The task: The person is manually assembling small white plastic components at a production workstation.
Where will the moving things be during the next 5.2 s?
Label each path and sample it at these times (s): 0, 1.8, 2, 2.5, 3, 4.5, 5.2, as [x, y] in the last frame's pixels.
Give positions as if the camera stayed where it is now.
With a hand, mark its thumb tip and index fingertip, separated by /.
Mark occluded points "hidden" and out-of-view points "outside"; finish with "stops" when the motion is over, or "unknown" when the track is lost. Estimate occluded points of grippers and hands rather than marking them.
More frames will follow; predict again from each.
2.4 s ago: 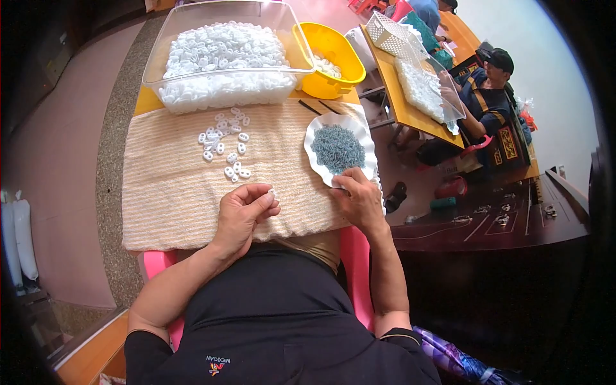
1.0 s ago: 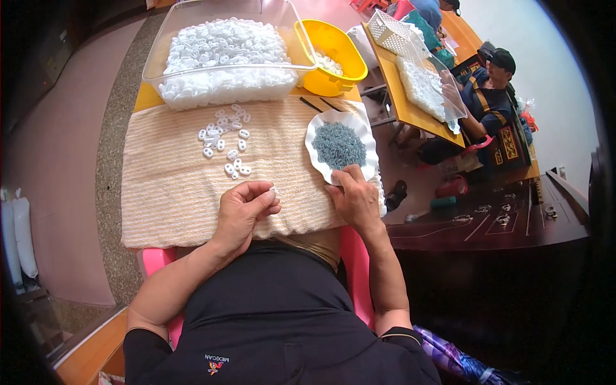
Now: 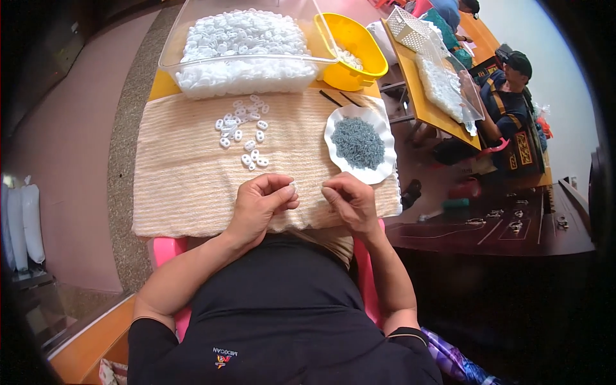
white oval two-hole plastic housing: [262, 162] [262, 162] [262, 162] [262, 162] hidden hidden [300, 180]
right hand: [326, 192]/[326, 188] [305, 193]/[303, 192] [305, 196]/[303, 194] [309, 180]/[305, 179] [272, 170]/[270, 164] [308, 176]/[300, 161] [304, 187]/[299, 173]

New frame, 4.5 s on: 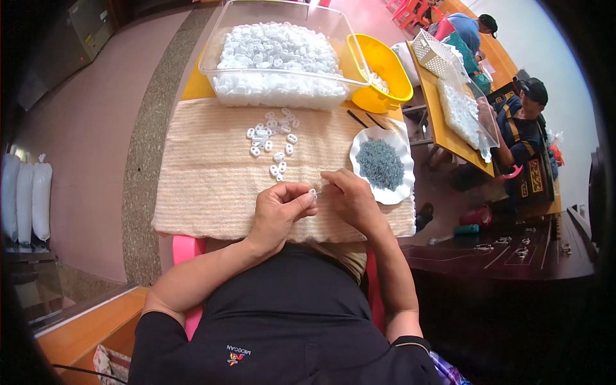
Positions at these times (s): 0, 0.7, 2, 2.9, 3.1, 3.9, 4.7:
small white plastic insert: [313, 193] [315, 196] [315, 197] [316, 198] [316, 199] [318, 200] [322, 204]
left hand: [310, 196]/[310, 191] [310, 196]/[311, 192] [311, 198]/[312, 194] [313, 199]/[314, 195] [313, 200]/[314, 196] [313, 198]/[317, 194] [317, 203]/[319, 201]
right hand: [332, 192]/[326, 177] [327, 202]/[323, 188] [324, 206]/[320, 189] [324, 203]/[321, 190] [324, 205]/[320, 189] [323, 208]/[320, 192] [327, 212]/[320, 197]

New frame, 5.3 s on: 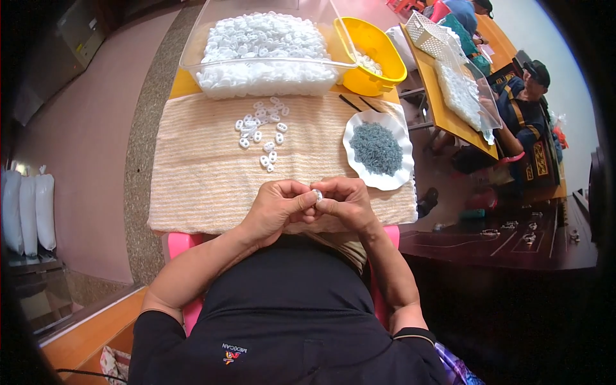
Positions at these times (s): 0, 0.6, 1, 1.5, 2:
white oval two-hole plastic housing: [318, 194] [321, 183] [320, 185] [318, 183] [399, 115]
left hand: [313, 195]/[315, 197] outside/[379, 381] outside outside [306, 202]/[308, 199]
right hand: [319, 204]/[312, 188] [319, 193]/[315, 177] [318, 197]/[314, 181] [316, 193]/[314, 178] [397, 119]/[402, 107]

